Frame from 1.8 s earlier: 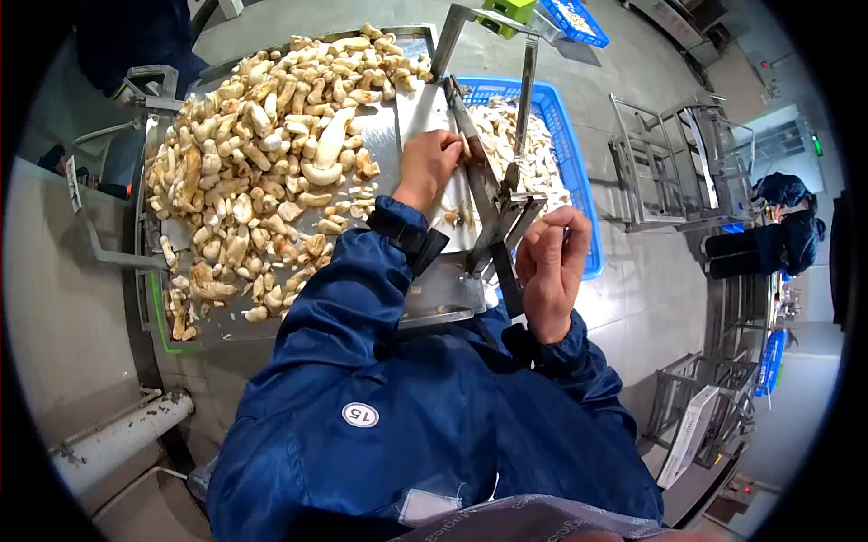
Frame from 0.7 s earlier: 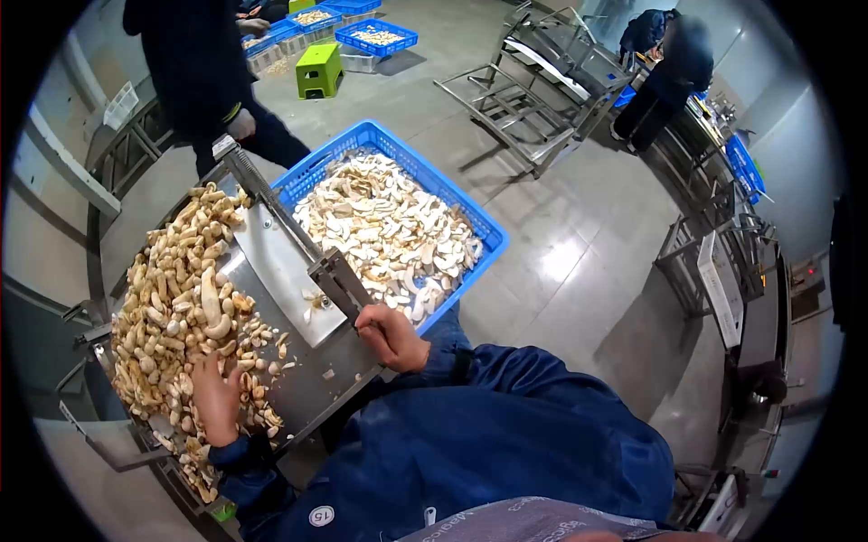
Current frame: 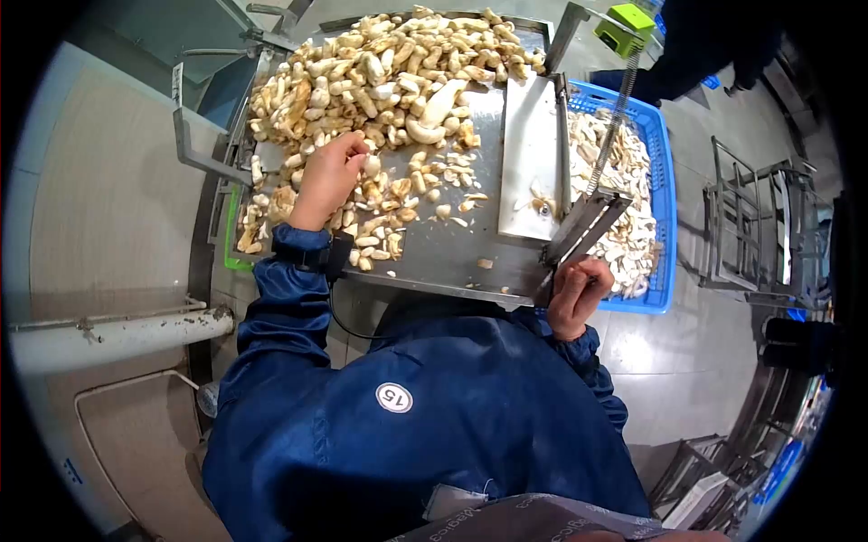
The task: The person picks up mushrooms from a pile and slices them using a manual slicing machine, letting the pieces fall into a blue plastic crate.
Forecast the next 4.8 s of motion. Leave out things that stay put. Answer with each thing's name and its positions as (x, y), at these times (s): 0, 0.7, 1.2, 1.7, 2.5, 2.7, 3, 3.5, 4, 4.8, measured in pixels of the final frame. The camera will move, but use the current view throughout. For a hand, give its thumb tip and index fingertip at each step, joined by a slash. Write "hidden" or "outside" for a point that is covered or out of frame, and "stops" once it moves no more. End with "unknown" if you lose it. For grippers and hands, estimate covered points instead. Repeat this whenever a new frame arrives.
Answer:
metal slicer lever with blade: (570, 244) (586, 234) (591, 233) (587, 232) (570, 237) (581, 228) (573, 238) (584, 223) (572, 239) (576, 238)
small pale mushroom: (369, 146) (429, 151) (544, 128) (553, 142) (555, 134) (560, 137) (559, 137) (563, 144) (567, 121) hidden
left hand: (365, 156)/(364, 148) (433, 158)/(434, 141) (544, 128)/(540, 129) (552, 140)/(555, 132) (560, 138)/(558, 133) (563, 141)/(563, 136) (563, 141)/(560, 136) (560, 139)/(558, 137) (574, 127)/(572, 116) (385, 78)/(358, 66)
right hand: (577, 271)/(582, 263) (568, 272)/(570, 262) (571, 271)/(577, 262) (571, 270)/(575, 260) (596, 262)/(594, 258) (621, 239)/(616, 228) (579, 277)/(581, 268) (616, 239)/(614, 230) (581, 274)/(582, 266) (578, 270)/(581, 261)

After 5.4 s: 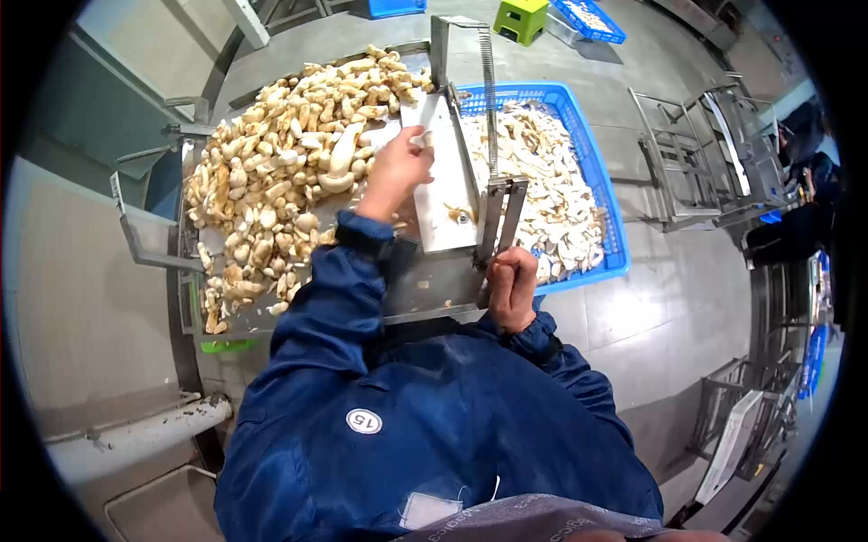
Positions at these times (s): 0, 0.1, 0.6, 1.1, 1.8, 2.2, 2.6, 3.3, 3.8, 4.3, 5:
metal slicer lever with blade: (498, 230) (495, 229) (486, 214) (473, 226) (475, 225) (495, 229) (503, 222) (499, 229) (489, 232) (502, 219) (505, 222)
small pale mushroom: (423, 140) (442, 139) (457, 150) (456, 147) (461, 150) (458, 152) (464, 138) hidden hidden hidden hidden
left hand: (435, 150)/(423, 133) (451, 146)/(443, 133) (456, 150)/(450, 143) (459, 151)/(451, 147) (461, 153)/(456, 145) (458, 145)/(454, 138) (488, 140)/(476, 114) (305, 156)/(302, 147) (369, 105)/(356, 80) (370, 122)/(364, 115) (449, 149)/(437, 148)
right hand: (497, 266)/(500, 255) (496, 266)/(501, 256) (520, 203)/(516, 193) (516, 219)/(514, 213) (513, 224)/(512, 218) (501, 264)/(504, 258) stops

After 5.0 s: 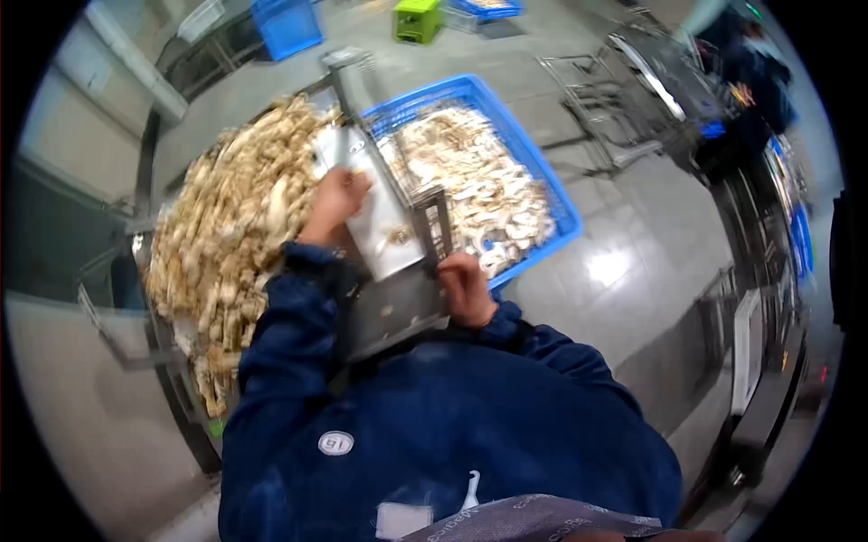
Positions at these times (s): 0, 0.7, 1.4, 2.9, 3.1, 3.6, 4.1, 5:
metal slicer lever with blade: (437, 233) (433, 243) (407, 233) (425, 246) (400, 238) (436, 235) stops
small pale mushroom: (362, 180) (368, 171) (377, 176) (385, 179) (383, 177) (385, 186) hidden hidden
left hand: (369, 179)/(359, 181) (373, 179)/(364, 175) (377, 177)/(370, 174) (383, 181)/(381, 177) (380, 181)/(377, 179) (392, 176)/(386, 172) (328, 181)/(316, 160) (271, 233)/(268, 215)
right hand: (442, 274)/(442, 264) (441, 275)/(446, 266) (432, 215)/(429, 201) (452, 275)/(449, 272) (440, 203)/(429, 201) (443, 278)/(443, 269) (444, 283)/(441, 268) (447, 275)/(444, 266)

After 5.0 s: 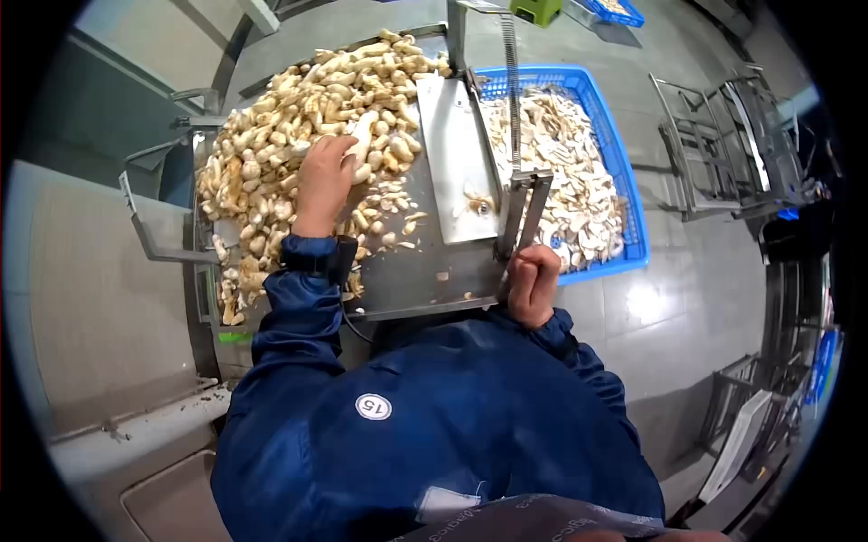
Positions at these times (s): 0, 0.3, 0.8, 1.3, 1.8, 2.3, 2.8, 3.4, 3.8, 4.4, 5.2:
metal slicer lever with blade: (522, 222) (520, 223) (518, 223) (497, 219) (495, 226) (510, 226) (517, 222) (517, 221) (519, 220) (510, 221) (509, 222)
small pale mushroom: hidden (403, 130) (468, 124) (477, 142) (480, 142) (483, 144) hidden hidden hidden hidden hidden
small pale mushroom: hidden hidden hidden hidden hidden hidden hidden hidden (403, 91) (474, 131) (478, 132)
left hand: (350, 159)/(352, 140) (397, 146)/(404, 136) (478, 123)/(463, 127) (479, 144)/(476, 141) (482, 142)/(479, 140) (481, 140)/(483, 143) (486, 140)/(472, 130) (444, 122)/(436, 104) (406, 106)/(393, 94) (475, 135)/(471, 136) (477, 137)/(470, 136)
right hand: (522, 262)/(522, 252) (521, 263)/(524, 252) (520, 261)/(522, 255) (547, 205)/(541, 202) (537, 232)/(534, 225) (528, 267)/(526, 257) (524, 263)/(524, 254) (524, 266)/(524, 253) (520, 263)/(522, 253) (528, 251)/(525, 238) (530, 259)/(527, 253)

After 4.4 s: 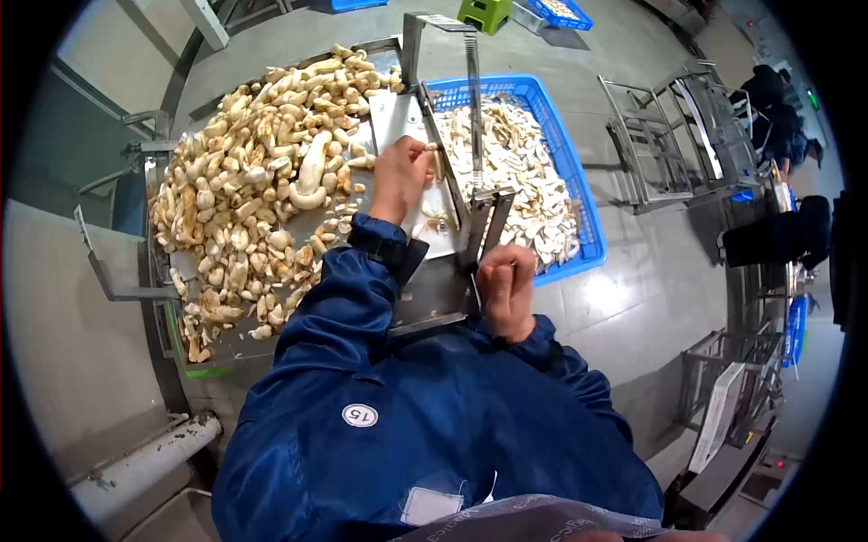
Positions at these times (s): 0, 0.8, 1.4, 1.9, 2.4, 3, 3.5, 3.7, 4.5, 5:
small pale mushroom: (430, 148) (433, 148) (438, 155) (436, 166) (433, 163) hidden hidden hidden hidden hidden
small pale mushroom: hidden hidden hidden hidden hidden hidden hidden (345, 146) (432, 154) (433, 155)
left hand: (431, 152)/(427, 153) (433, 153)/(425, 152) (439, 162)/(433, 152) (437, 174)/(434, 151) (438, 175)/(432, 149) (456, 126)/(455, 118) (361, 160)/(369, 150) (348, 165)/(353, 154) (430, 160)/(426, 147) (434, 158)/(429, 154)
right hand: (495, 266)/(491, 254) (498, 274)/(493, 268) (494, 277)/(493, 270) (502, 235)/(498, 222) (494, 281)/(492, 272) (483, 281)/(486, 266) (480, 278)/(479, 269) (486, 278)/(486, 268) (488, 279)/(490, 269) (503, 253)/(501, 241)

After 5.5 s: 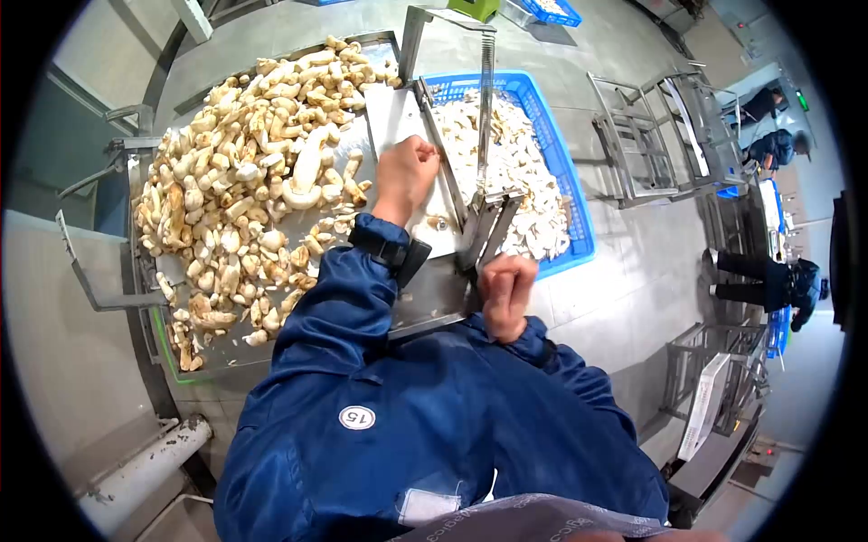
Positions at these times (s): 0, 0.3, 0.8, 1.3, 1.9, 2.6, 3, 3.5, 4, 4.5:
metal slicer lever with blade: (480, 241) (480, 237) (490, 230) (498, 230) (492, 229) (478, 239) (479, 236) (492, 232) (495, 230) (489, 235)
small pale mushroom: hidden hidden hidden (359, 138) (425, 149) (433, 148) (434, 147) (433, 151) hidden hidden
brownish mushroom piece: hidden hidden hidden hidden hidden hidden hidden hidden (360, 190) (372, 173)
left hand: (436, 154)/(429, 151) (436, 154)/(431, 151) (429, 133)/(431, 119) (368, 147)/(358, 136) (429, 149)/(420, 143) (433, 146)/(426, 145) (429, 149)/(427, 146) (438, 138)/(431, 135) (328, 168)/(323, 160) (370, 162)/(371, 169)
right hand: (499, 274)/(498, 267) (515, 249)/(513, 242) (485, 279)/(485, 267) (491, 282)/(494, 268) (488, 272)/(488, 260) (527, 226)/(523, 219) (533, 232)/(522, 224) (489, 281)/(496, 268) stops

